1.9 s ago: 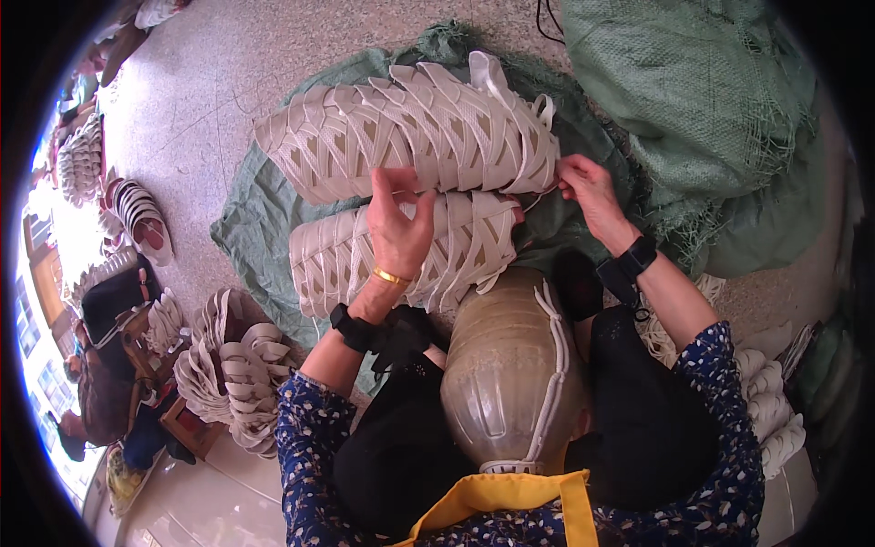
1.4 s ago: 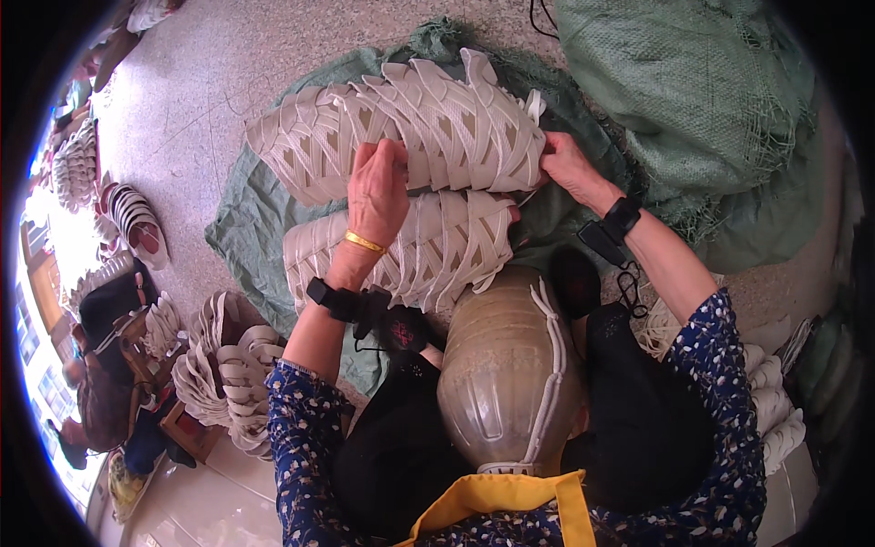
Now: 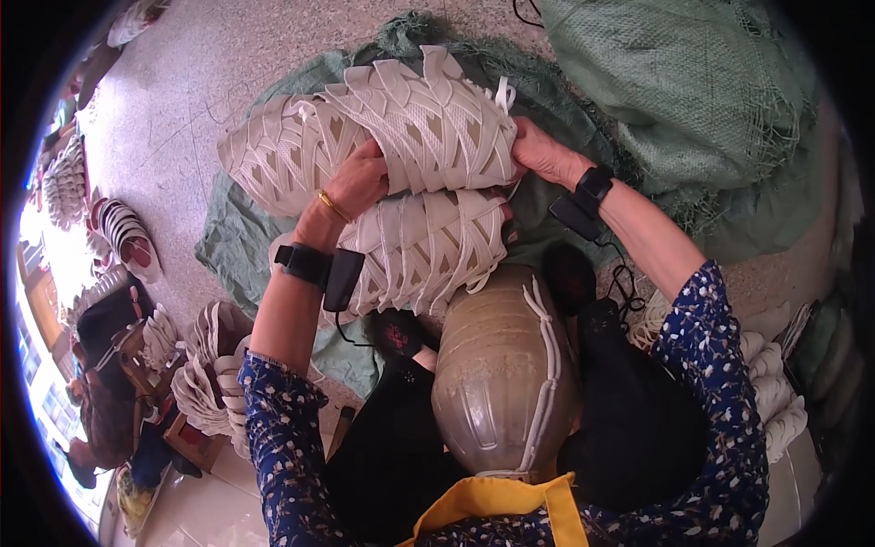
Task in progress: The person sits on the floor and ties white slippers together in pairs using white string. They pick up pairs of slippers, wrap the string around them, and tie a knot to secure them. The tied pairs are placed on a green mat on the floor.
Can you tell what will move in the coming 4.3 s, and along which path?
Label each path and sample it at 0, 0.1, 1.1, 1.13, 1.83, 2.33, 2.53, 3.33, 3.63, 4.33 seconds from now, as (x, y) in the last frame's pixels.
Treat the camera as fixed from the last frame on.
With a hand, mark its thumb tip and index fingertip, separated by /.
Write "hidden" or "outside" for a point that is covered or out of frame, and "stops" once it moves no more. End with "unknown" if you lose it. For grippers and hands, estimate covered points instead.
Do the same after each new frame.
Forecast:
stack of white woven slippers: (390, 131) (384, 131) (387, 132) (379, 132) (389, 133) (383, 134) (387, 132) (379, 132) (372, 132) (316, 146)
white string: (514, 189) (510, 189) (508, 190) (508, 190) (514, 190) (509, 192) (513, 188) (499, 179) (351, 145) (333, 169)
left hand: (394, 173)/(413, 151) (393, 171)/(416, 154) (414, 144)/(431, 127) (409, 143)/(427, 125) (420, 131)/(439, 123) (403, 115)/(438, 109) (406, 112)/(441, 106) (377, 141)/(379, 133) (339, 162)/(324, 177) (333, 181)/(304, 187)
right hand: (485, 148)/(471, 139) (481, 145)/(466, 135) (464, 136)/(455, 124) (462, 136)/(452, 123) (472, 131)/(466, 123) (464, 129)/(456, 116) (464, 132)/(457, 117) (468, 132)/(452, 124) (494, 131)/(485, 127) (354, 183)/(359, 183)

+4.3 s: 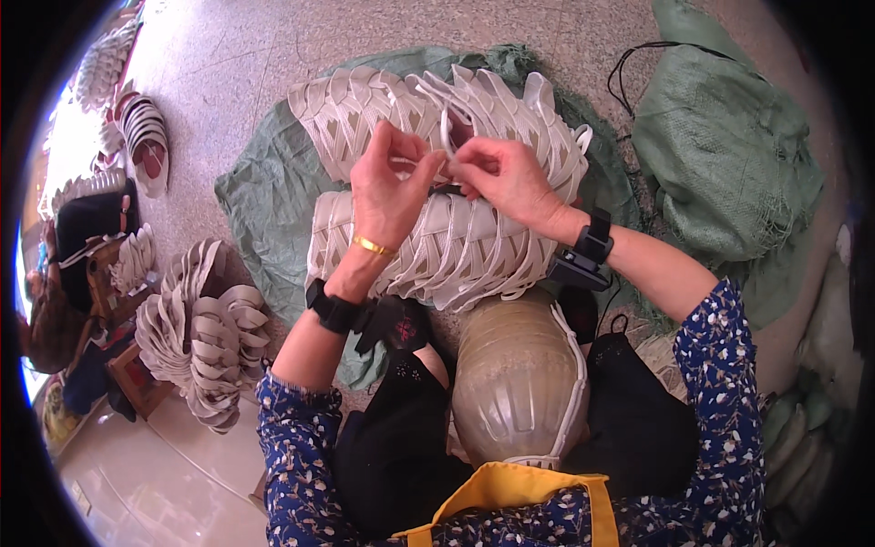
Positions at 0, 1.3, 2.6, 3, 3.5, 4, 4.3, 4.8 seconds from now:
stack of white woven slippers: (440, 120) (425, 124) (404, 138) (407, 142) (417, 141) stops
white string: (443, 148) (452, 128) hidden hidden hidden hidden hidden hidden
left hand: (441, 158)/(411, 151) (370, 150)/(353, 154) (311, 154)/(334, 137) (367, 159)/(371, 140) (373, 143)/(386, 135) (362, 142)/(379, 136) unknown
right hand: (456, 167)/(456, 169) (434, 140)/(429, 137) (413, 150)/(411, 144) (403, 147)/(403, 139) (403, 145)/(406, 137) (398, 140)/(404, 134) (400, 144)/(404, 138) (409, 153)/(399, 149)

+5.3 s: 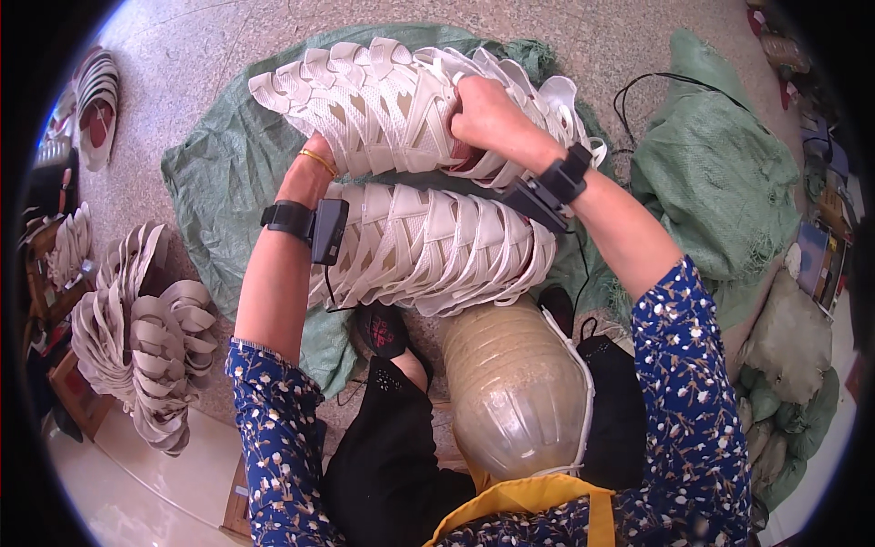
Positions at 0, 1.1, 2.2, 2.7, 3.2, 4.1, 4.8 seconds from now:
stack of white woven slippers: (421, 112) (446, 123) (425, 133) (429, 128) (461, 119) (420, 124) (412, 122)
left hand: (352, 96)/(384, 92) (407, 102)/(419, 97) (356, 124)/(372, 118) (375, 115)/(388, 110) (422, 114)/(433, 98) (376, 109)/(393, 110) (368, 116)/(361, 100)
right hand: (457, 111)/(459, 105) (485, 96)/(494, 91) (544, 142)/(535, 145) (544, 139)/(547, 135) (572, 182)/(582, 155) (521, 140)/(534, 124) (517, 116)/(535, 90)

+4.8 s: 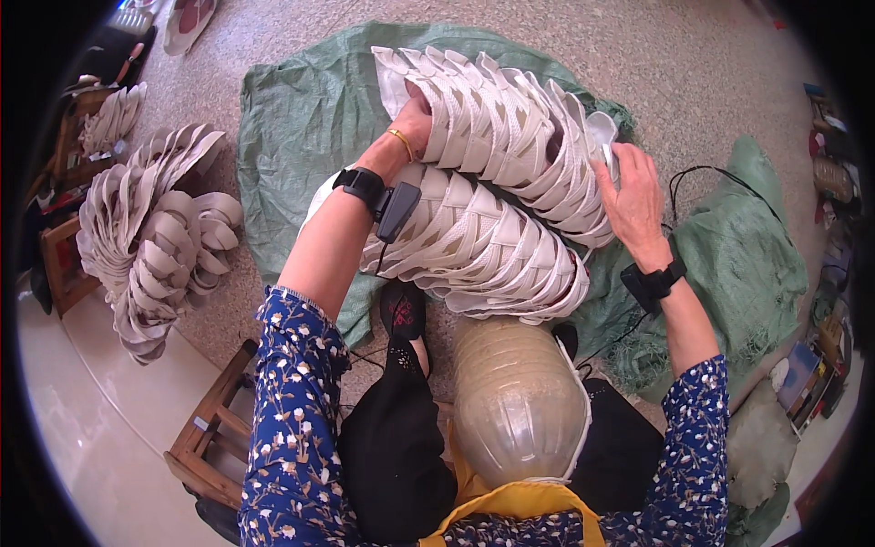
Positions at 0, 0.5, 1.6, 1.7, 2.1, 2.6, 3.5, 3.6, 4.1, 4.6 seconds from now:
stack of white woven slippers: (503, 134) (495, 111) stops
white string: hidden (414, 123) (393, 108) (395, 107) (346, 108) (299, 159) (379, 129) (385, 122) (392, 145) (393, 151)
left hand: (467, 113)/(462, 97) (412, 115)/(389, 116) (351, 179)/(346, 175) (354, 172)/(350, 169) (393, 140)/(389, 131) (394, 157)/(390, 135) (409, 162)/(405, 148) (445, 176)/(439, 151) (395, 151)/(381, 151) (394, 153)/(378, 148)
right hand: (597, 164)/(617, 147) (455, 121)/(446, 105) (404, 107)/(408, 110) (398, 111)/(402, 114) (341, 115)/(348, 120) (292, 168)/(299, 174) (396, 135)/(400, 139) (394, 128)/(400, 131) (400, 139)/(404, 139) (394, 150)/(410, 157)

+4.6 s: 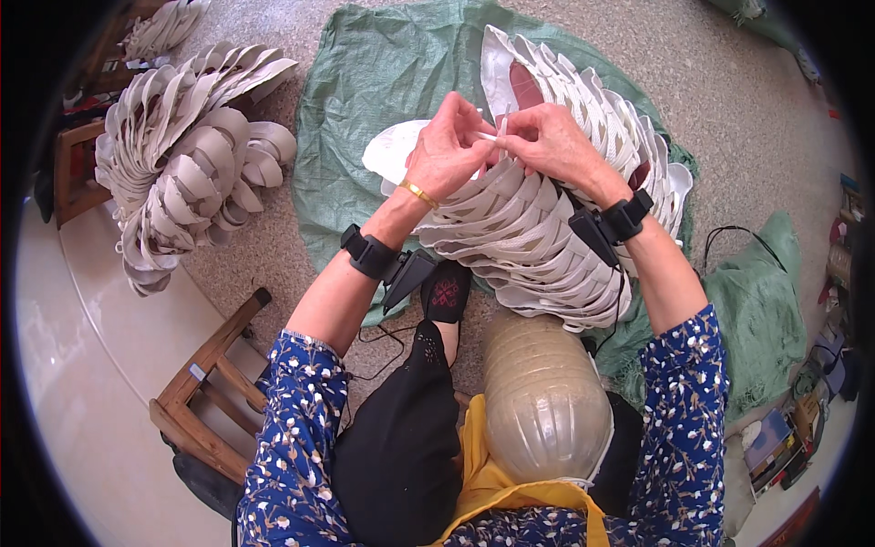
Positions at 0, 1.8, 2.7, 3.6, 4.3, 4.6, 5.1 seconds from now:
stack of white woven slippers: (592, 126) (592, 126) (609, 144) (607, 151) (603, 151) (603, 151) (620, 145)
stack of white woven slippers: (514, 226) (514, 226) (530, 240) (534, 247) (527, 245) (527, 245) (548, 254)
white string: (495, 135) (514, 153) (550, 172) (550, 185) (543, 181) (548, 182) (604, 219)
left hand: (495, 138)/(480, 128) (464, 141)/(454, 139) (518, 115)/(513, 143) (498, 151)/(483, 157) (509, 190)/(512, 182) (517, 184)/(517, 181) (597, 173)/(591, 200)
right hand: (499, 135)/(509, 147) (569, 168)/(573, 169) (594, 129)/(587, 165) (590, 184)/(598, 194) (573, 200)/(574, 207) (585, 197)/(578, 202) (638, 174)/(630, 211)

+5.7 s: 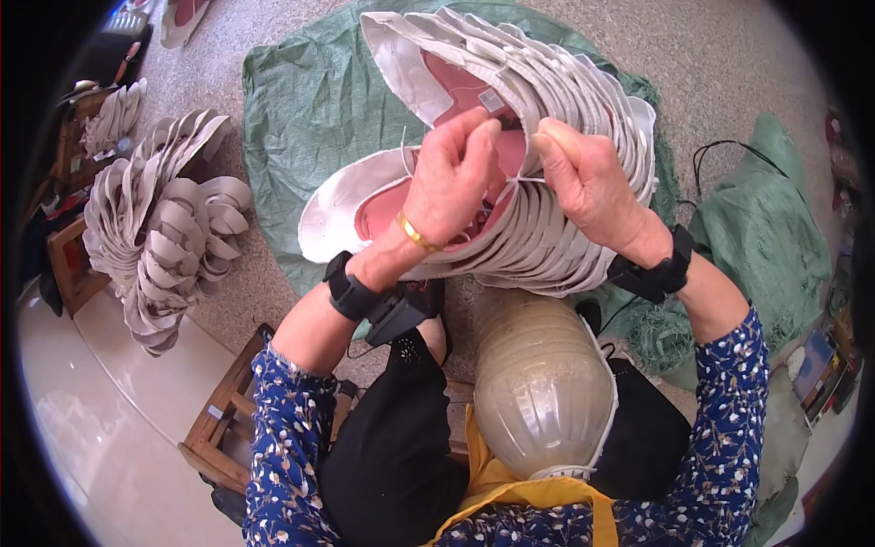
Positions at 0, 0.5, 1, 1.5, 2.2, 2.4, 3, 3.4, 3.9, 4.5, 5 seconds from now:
white string: (518, 178) (487, 164) (456, 142) (446, 142) (440, 124) (439, 117) (452, 119) (448, 117) (449, 124) (446, 133) (449, 135)
left hand: (498, 126)/(499, 157) (471, 134)/(472, 148) (460, 125)/(456, 150) (439, 119)/(437, 153) (422, 114)/(407, 104) (453, 142)/(444, 128) (463, 144)/(456, 149) (454, 145)/(455, 139) (452, 144)/(451, 139) (451, 150)/(437, 153) (456, 148)/(436, 159)
right hand: (542, 144)/(554, 157) (530, 99)/(540, 136) (442, 101)/(445, 114) (461, 142)/(459, 144) (461, 130)/(470, 136) (455, 128)/(463, 139) (460, 117)/(467, 116) (467, 113)/(472, 125) (476, 119)/(469, 122) (468, 139)/(460, 133) (474, 136)/(470, 133)

